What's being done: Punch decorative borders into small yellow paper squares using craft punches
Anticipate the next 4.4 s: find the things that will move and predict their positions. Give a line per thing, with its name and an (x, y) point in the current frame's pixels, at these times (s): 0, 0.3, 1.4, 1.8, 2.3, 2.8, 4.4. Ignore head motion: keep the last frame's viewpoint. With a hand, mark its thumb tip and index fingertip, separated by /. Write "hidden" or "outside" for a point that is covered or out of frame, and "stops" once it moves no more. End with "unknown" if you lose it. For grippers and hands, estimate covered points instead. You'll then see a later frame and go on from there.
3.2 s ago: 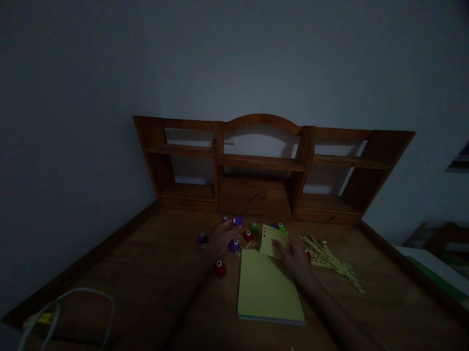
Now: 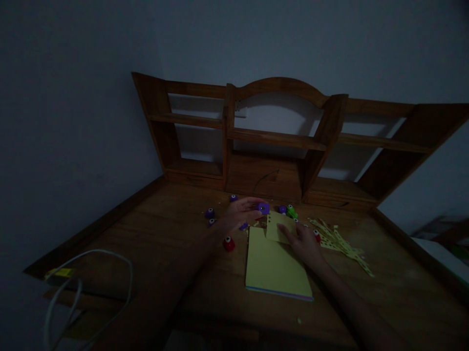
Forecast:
small yellow paper square: (279, 228) (279, 228) (278, 229) (278, 229) (278, 229) (280, 228) (289, 220)
purple craft punch: hidden hidden (263, 216) (264, 215) (267, 215) (244, 204) (242, 214)
right hand: (282, 225)/(284, 233) (282, 226)/(283, 233) (281, 226)/(283, 234) (282, 226)/(284, 235) (282, 227)/(284, 235) (283, 225)/(284, 234) (292, 219)/(291, 221)

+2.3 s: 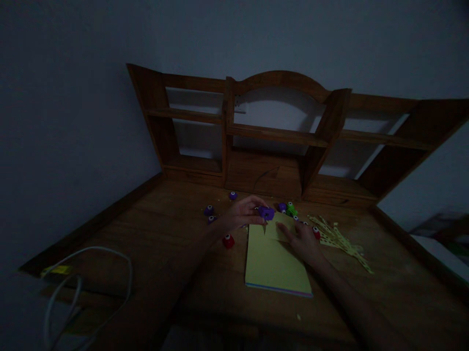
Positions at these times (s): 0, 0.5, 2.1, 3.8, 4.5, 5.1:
small yellow paper square: (278, 226) (279, 225) (289, 217) (294, 221) (289, 219) (287, 218)
purple craft punch: (267, 213) (244, 201) (239, 209) stops
green craft punch: hidden (263, 205) (263, 205) hidden (262, 192) (249, 191)
left hand: (265, 223)/(267, 207) (250, 207)/(251, 196) unknown
right hand: (282, 224)/(283, 232) (282, 223)/(284, 231) (292, 216)/(291, 218) (291, 218)/(288, 220) (293, 217)/(289, 218) (291, 217)/(288, 224)

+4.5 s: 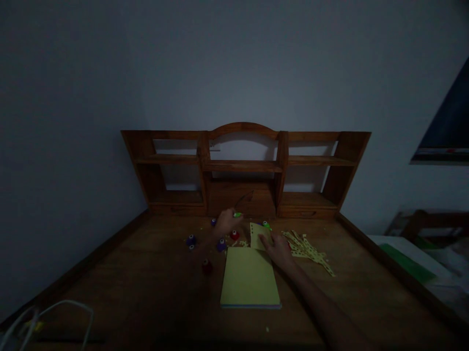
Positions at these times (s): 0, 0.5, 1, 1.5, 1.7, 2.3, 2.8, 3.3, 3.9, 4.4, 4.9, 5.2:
small yellow paper square: (260, 236) (259, 236) (258, 236) (254, 239) (254, 239) (251, 243) stops
green craft punch: (237, 214) (223, 216) (226, 220) (235, 234) (236, 236) (237, 242) (236, 242) stops
left hand: (243, 215)/(238, 217) (226, 219)/(229, 218) (224, 220)/(229, 213) (238, 242)/(239, 233) (238, 245)/(240, 234) (239, 252)/(241, 241) stops
right hand: (262, 234)/(262, 235) (260, 234)/(261, 241) (258, 235)/(259, 241) (255, 237)/(257, 244) (255, 238)/(258, 247) (251, 242)/(257, 252) (250, 243)/(252, 249) stops

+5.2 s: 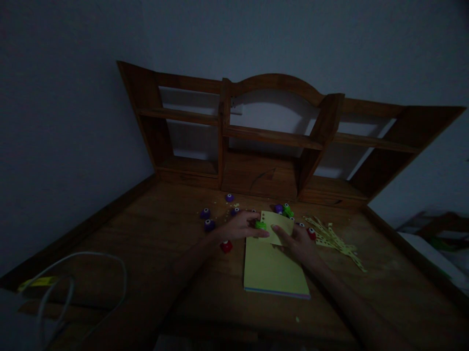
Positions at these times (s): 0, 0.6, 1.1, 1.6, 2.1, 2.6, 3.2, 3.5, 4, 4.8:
small yellow paper square: (276, 228) (275, 229) (276, 230) (282, 224) stops
green craft punch: (261, 225) (259, 225) (260, 227) (256, 217) (227, 199) hidden hidden hidden (225, 211) (225, 211)
left hand: (269, 237)/(270, 228) (267, 235)/(269, 227) (267, 237)/(271, 229) (265, 223)/(263, 221) (234, 197)/(228, 202) (235, 207)/(227, 208) (232, 206)/(227, 208) (229, 200)/(227, 203) (224, 196)/(223, 196) (232, 199)/(227, 193)
right hand: (276, 228)/(276, 235) (276, 231)/(269, 228) (275, 231)/(272, 236) (281, 225)/(278, 231) (283, 224)/(280, 225) stops

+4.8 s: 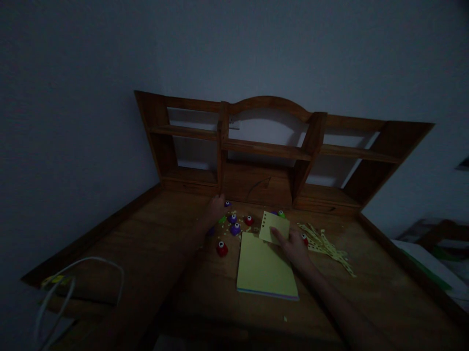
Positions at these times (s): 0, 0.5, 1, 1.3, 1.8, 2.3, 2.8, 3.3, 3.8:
small yellow paper square: (274, 228) (283, 222) (286, 221) (286, 222) (280, 225) stops
red craft punch: (248, 220) (248, 220) (248, 220) (250, 212) (241, 203) (244, 213) (251, 216) stops
left hand: (230, 206)/(225, 201) (230, 208)/(228, 204) (256, 227)/(247, 222) (257, 214)/(252, 214) (245, 204)/(248, 202) (245, 204)/(252, 211) (257, 223)/(259, 218) (256, 227)/(255, 215) (255, 218)/(258, 216)
right hand: (275, 229)/(272, 233) (283, 223)/(279, 226) (286, 222)/(282, 223) (286, 222)/(281, 224) (279, 226)/(277, 229) (280, 226)/(277, 229) (277, 227)/(274, 231) stops

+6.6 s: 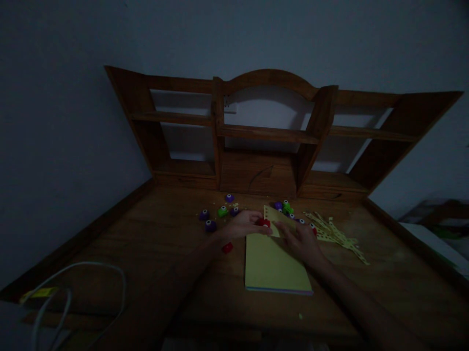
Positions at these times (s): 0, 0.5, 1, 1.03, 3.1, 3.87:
small yellow paper square: (279, 222) (279, 222) (279, 222) (279, 222) (279, 216) (283, 213)
right hand: (279, 225)/(280, 234) (279, 225)/(281, 236) (277, 226)/(275, 227) (277, 226)/(274, 226) (282, 221)/(282, 235) (284, 219)/(284, 231)

